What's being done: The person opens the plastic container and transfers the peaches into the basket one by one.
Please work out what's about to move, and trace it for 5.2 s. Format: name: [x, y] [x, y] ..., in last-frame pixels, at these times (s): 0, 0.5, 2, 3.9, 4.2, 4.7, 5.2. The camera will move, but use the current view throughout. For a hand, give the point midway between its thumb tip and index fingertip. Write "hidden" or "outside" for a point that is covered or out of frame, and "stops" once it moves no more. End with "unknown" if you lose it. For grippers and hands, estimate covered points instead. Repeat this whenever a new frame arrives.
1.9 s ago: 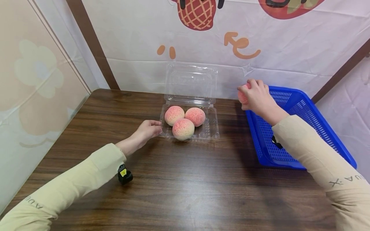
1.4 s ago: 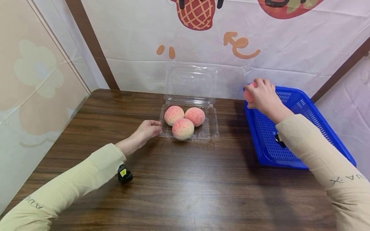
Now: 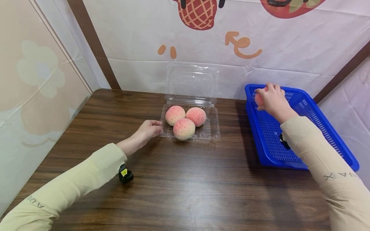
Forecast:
pink and yellow peach: [263, 98] [265, 102] [264, 115] [266, 118] stops
right hand: [248, 100] [252, 103] [249, 115] [251, 106] [250, 103] [248, 99] [244, 98]

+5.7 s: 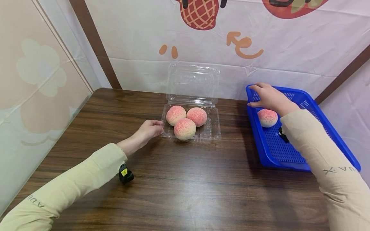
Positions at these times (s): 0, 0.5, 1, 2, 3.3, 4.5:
right hand: [241, 97] [237, 97] [232, 97] [222, 98] [209, 103] [198, 110]

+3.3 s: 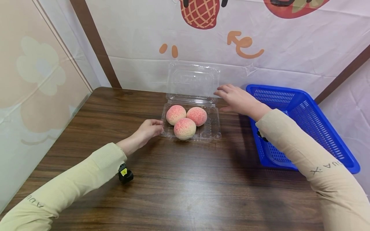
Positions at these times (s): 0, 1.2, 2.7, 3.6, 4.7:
right hand: [209, 103] [198, 109] [188, 117] [185, 119] [185, 122]

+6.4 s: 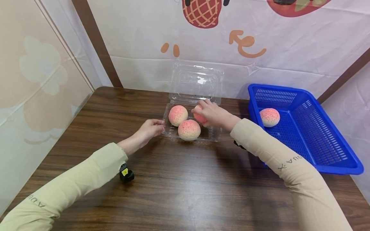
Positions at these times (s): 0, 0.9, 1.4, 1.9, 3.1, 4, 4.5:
pink and yellow peach: [202, 114] [205, 109] [207, 108] [210, 106] [217, 102] [223, 98] [227, 97]
right hand: [190, 119] [192, 116] [195, 114] [199, 112] [206, 108] [210, 104] [214, 104]

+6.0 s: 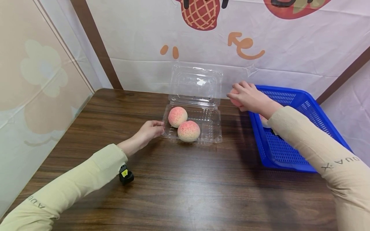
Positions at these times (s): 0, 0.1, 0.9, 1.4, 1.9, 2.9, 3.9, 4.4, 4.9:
pink and yellow peach: [238, 97] [238, 97] [244, 96] [248, 96] [252, 96] [258, 97] [265, 98] [268, 98] [273, 99]
right hand: [226, 104] [226, 104] [233, 103] [237, 103] [240, 103] [246, 104] [251, 105] [255, 104] [260, 104]

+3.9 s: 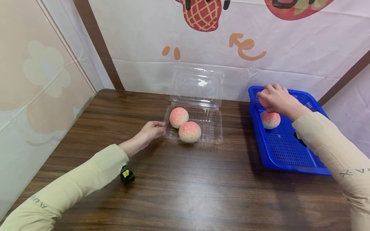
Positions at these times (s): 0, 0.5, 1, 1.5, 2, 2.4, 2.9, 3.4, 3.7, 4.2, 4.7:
pink and yellow peach: [267, 99] [270, 99] [275, 100] [280, 101] [285, 103] [288, 106] [290, 110] [290, 115] [290, 118] [292, 125] [292, 128]
right hand: [253, 106] [257, 105] [262, 105] [266, 105] [272, 106] [274, 109] [276, 112] [276, 116] [276, 118] [276, 124] [277, 125]

